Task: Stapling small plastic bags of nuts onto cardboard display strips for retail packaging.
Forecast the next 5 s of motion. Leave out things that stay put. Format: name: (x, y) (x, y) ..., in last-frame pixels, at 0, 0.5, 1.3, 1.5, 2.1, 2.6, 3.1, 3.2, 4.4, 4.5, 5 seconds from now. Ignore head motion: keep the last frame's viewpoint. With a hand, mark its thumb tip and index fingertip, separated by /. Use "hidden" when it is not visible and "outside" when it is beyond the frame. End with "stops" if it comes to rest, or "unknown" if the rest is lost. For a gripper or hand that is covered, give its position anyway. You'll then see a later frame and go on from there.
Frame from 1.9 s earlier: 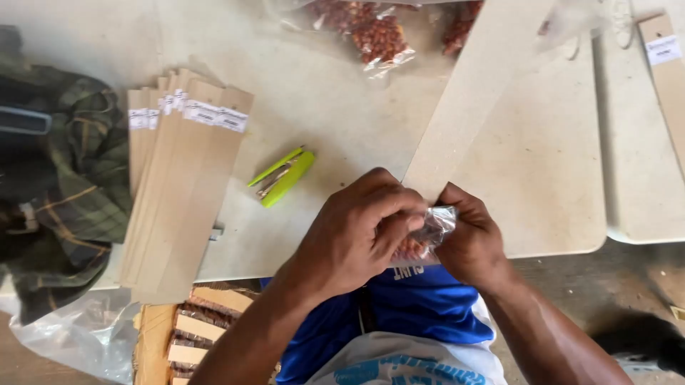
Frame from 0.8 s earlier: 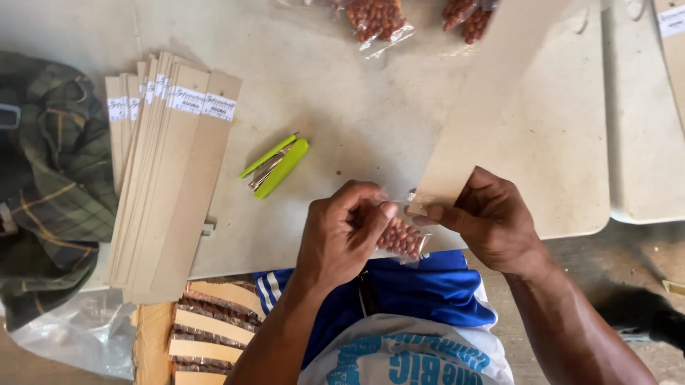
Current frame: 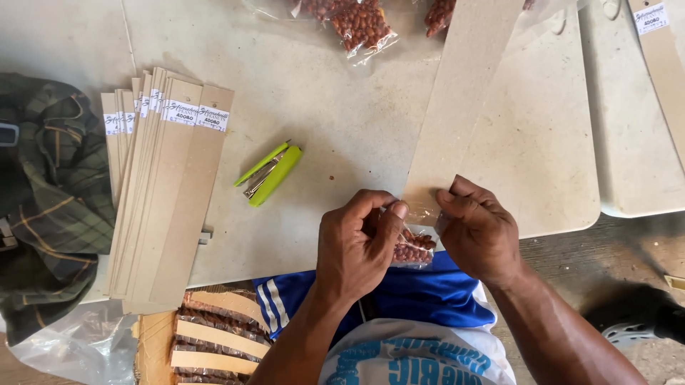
lime green stapler: (271, 172) (271, 172) (271, 172) (271, 172) (271, 172) (322, 182) (335, 196) (335, 193) (372, 106) (368, 178) (318, 346)
long cardboard display strip: (462, 102) (465, 95) (414, 101) (409, 99) (412, 100) (382, 112) (364, 110) (359, 103) (533, 87) (525, 96) (418, 81)
small clear bag of nuts: (412, 242) (408, 238) (401, 233) (401, 233) (393, 231) (382, 243) (381, 252) (378, 252) (459, 227) (458, 230) (390, 223)
small clear bag of nuts: hidden hidden hidden hidden hidden hidden hidden hidden (366, 43) (366, 108) (338, 271)
left hand: (398, 208)/(401, 210) (392, 207)/(398, 211) (382, 207)/(385, 213) (379, 206)/(382, 213) (297, 180)/(254, 146) (328, 184)/(319, 164) (360, 168)/(345, 174) (357, 161)/(348, 182) (381, 116)/(391, 43) (388, 198)/(375, 121) (332, 299)/(325, 310)
right hand: (435, 195)/(413, 184) (448, 198)/(419, 183) (411, 210)/(404, 211) (407, 207)/(399, 209) (414, 209)/(408, 215) (399, 221)/(393, 218) (390, 225)/(386, 225) (388, 224)/(382, 225) (478, 222)/(474, 218) (482, 222)/(470, 201) (412, 198)/(407, 188)

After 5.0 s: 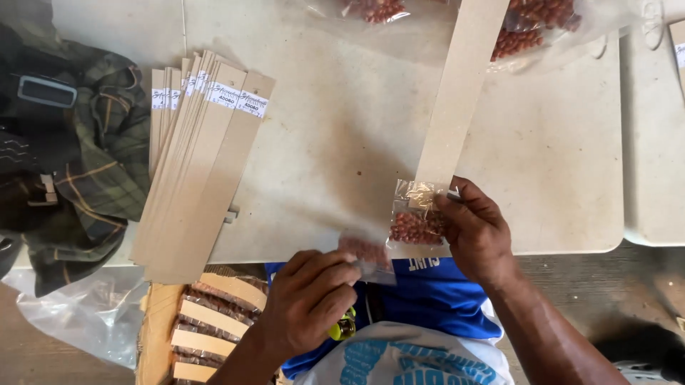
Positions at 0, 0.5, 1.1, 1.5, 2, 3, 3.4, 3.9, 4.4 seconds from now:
lime green stapler: (342, 324) (417, 194) (409, 185) (405, 190) (398, 196) (398, 204) (369, 198) (336, 197) (390, 173)
long cardboard display strip: (462, 86) (470, 96) (475, 97) (468, 107) (459, 111) (458, 107) (463, 112) (453, 113) (437, 105)
small clear bag of nuts: (366, 257) (431, 228) (436, 228) (428, 234) (429, 235) (430, 242) (426, 241) (421, 243) (418, 249)
left hand: (358, 283)/(350, 293) (437, 188)/(422, 180) (443, 185)/(416, 177) (441, 189)/(413, 181) (431, 193)/(403, 189) (429, 199)/(400, 193) (409, 192)/(390, 192) (334, 165)/(334, 163) (408, 137)/(399, 164)
right hand: (441, 200)/(437, 189) (447, 210)/(437, 207) (431, 202)/(429, 207) (420, 213)/(422, 211) (428, 207)/(429, 218) (430, 209)/(434, 225) (438, 209)/(444, 226) (439, 215)/(443, 227) (434, 221)/(436, 234)

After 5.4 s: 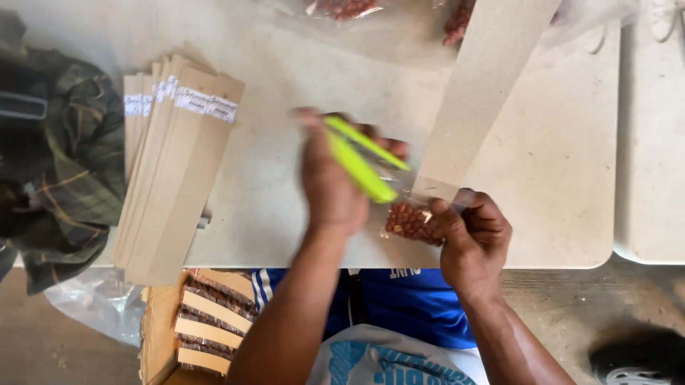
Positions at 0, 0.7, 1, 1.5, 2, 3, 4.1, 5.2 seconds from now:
lime green stapler: (364, 158) (391, 173) (395, 175) (312, 3) (290, 239) (289, 251) (322, 196) (477, 35)
long cardboard display strip: (485, 80) (463, 84) (483, 87) (513, 65) (425, 116) (424, 137) (422, 128) (633, 124)
small clear bag of nuts: (413, 219) (412, 233) (400, 242) (408, 239) hidden hidden hidden hidden
small clear bag of nuts: (348, 7) (348, 7) (350, 7) (353, 6) (318, 270) (379, 261) (370, 283) (472, 240)
left hand: (310, 111)/(357, 131) (412, 189)/(412, 162) (414, 194)/(407, 165) outside/(334, 8) (339, 240)/(330, 232) (252, 206)/(291, 212) (349, 178)/(347, 197) (458, 51)/(468, 5)
right hand: (443, 200)/(448, 212) (434, 207)/(443, 206) (425, 201)/(436, 217) (438, 203)/(442, 200) (405, 216)/(424, 224) (406, 219)/(409, 228) (394, 232)/(396, 224) (530, 212)/(537, 235)

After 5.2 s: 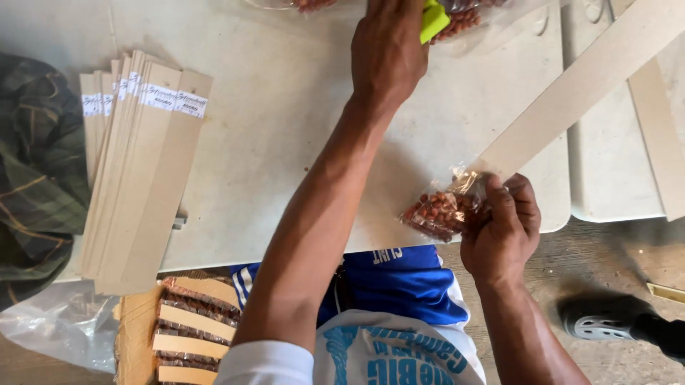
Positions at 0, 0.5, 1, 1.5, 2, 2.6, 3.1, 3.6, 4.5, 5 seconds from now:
lime green stapler: (432, 20) (391, 247) (308, 213) (318, 202) (314, 199) (283, 195) (306, 192) (271, 177) (305, 157) (372, 134)
long cardboard display strip: (573, 91) (430, 75) (380, 94) (371, 107) (375, 110) (384, 115) (384, 118) (382, 120) (373, 112) (437, 92)
small clear bag of nuts: hidden (408, 185) (361, 245) (363, 235) (362, 237) (365, 238) (367, 241) (371, 241) (365, 232) (389, 209)
left hand: (416, 38)/outside (398, 207)/(393, 209) (356, 217)/(323, 181) (354, 190)/(328, 188) (358, 195)/(332, 191) (336, 203)/(318, 188) (358, 201)/(330, 187) (308, 159)/(299, 151) (333, 121)/(328, 166) (390, 83)/(391, 126)
right hand: (494, 181)/(501, 201) (440, 183)/(414, 173) (383, 205)/(381, 224) (373, 196)/(371, 210) (373, 197)/(376, 209) (382, 202)/(381, 212) (385, 201)/(382, 211) (385, 200)/(392, 221) (379, 203)/(374, 207) (417, 179)/(410, 180)

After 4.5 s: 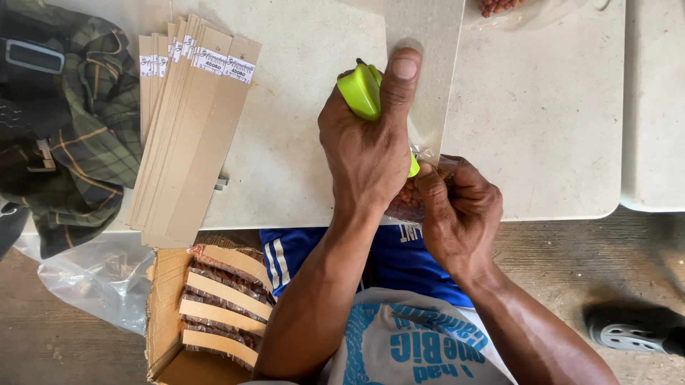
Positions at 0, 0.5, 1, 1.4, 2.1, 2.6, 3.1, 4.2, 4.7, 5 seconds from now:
lime green stapler: (369, 103) (430, 92) outside (492, 191) (389, 149) (395, 139) (347, 127) (404, 77) (416, 62) (404, 55)
long cardboard display strip: (428, 75) (493, 60) (618, 76) (538, 64) (484, 90) (472, 90) (475, 86) (475, 90) (461, 86) (443, 80)
small clear bag of nuts: (408, 198) (432, 178) (493, 162) (465, 182) (411, 220) (413, 220) (411, 221) (408, 222) (440, 201) (455, 190)
small clear bag of nuts: hidden hidden hidden (482, 109) (439, 182) (437, 184) (430, 183) (428, 186) (423, 191) (419, 182)
left hand: (408, 61)/(387, 117) (459, 34)/(448, 87) outside (492, 138)/(480, 145) (437, 158)/(413, 139) (427, 143)/(412, 134) (375, 123)/(364, 118) (460, 44)/(417, 68) (481, 22)/(436, 74) (462, 24)/(419, 74)
right hand: (425, 169)/(418, 174) (464, 149)/(455, 151) (546, 140)/(543, 156) (507, 135)/(487, 145) (458, 156)/(452, 167) (444, 152)/(449, 171) (450, 159)/(459, 178) (449, 155)/(458, 182) (441, 147)/(427, 152) (434, 142)/(420, 135)

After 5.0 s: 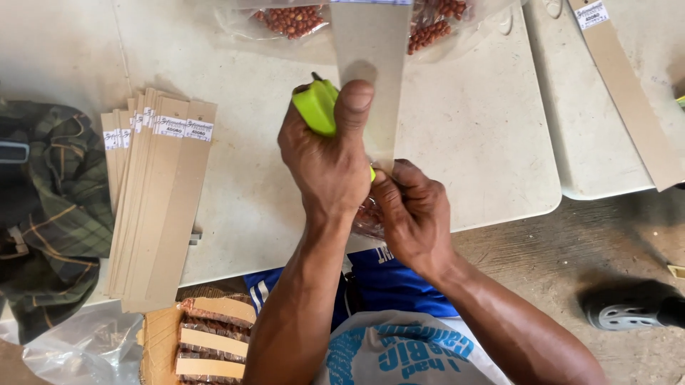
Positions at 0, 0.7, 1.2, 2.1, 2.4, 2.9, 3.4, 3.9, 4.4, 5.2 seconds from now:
lime green stapler: (323, 113) (294, 174) (272, 209) (318, 209) (324, 206) (334, 207) stops
long cardboard display strip: (378, 118) (388, 127) (362, 123) stops
small clear bag of nuts: hidden (481, 200) (476, 171) stops
small clear bag of nuts: hidden (469, 194) (461, 163) stops
small clear bag of nuts: hidden (455, 189) (444, 155) stops
small clear bag of nuts: (411, 211) (442, 182) (427, 146) stops
small clear bag of nuts: (370, 212) (421, 166) (391, 136) stops
stack of labeled cardboard strips: (156, 199) (156, 199) (156, 199) (156, 199) (156, 199) (149, 195) (132, 178) stops
small strip of metal staples: (195, 238) (195, 238) (195, 238) (195, 238) (195, 238) (195, 238) (192, 236) (204, 240) (220, 225) (201, 237)
left hand: (361, 86)/(344, 124) (296, 193)/(283, 172) (289, 220)/(264, 207) (280, 219)/(272, 216) (278, 226)/(269, 228) (178, 268)/(172, 265) (161, 248)/(169, 233) (196, 245)/(194, 238) (221, 231)/(215, 221) (201, 247)/(199, 229)
right hand: (377, 174)/(365, 169) (412, 139)/(418, 153) (291, 218)/(258, 195) (289, 234)/(268, 228) (301, 223)/(290, 223) (319, 214)/(314, 214) (316, 212)/(312, 213) (312, 217)/(313, 215) (315, 215)/(312, 214) (317, 211)/(315, 214)

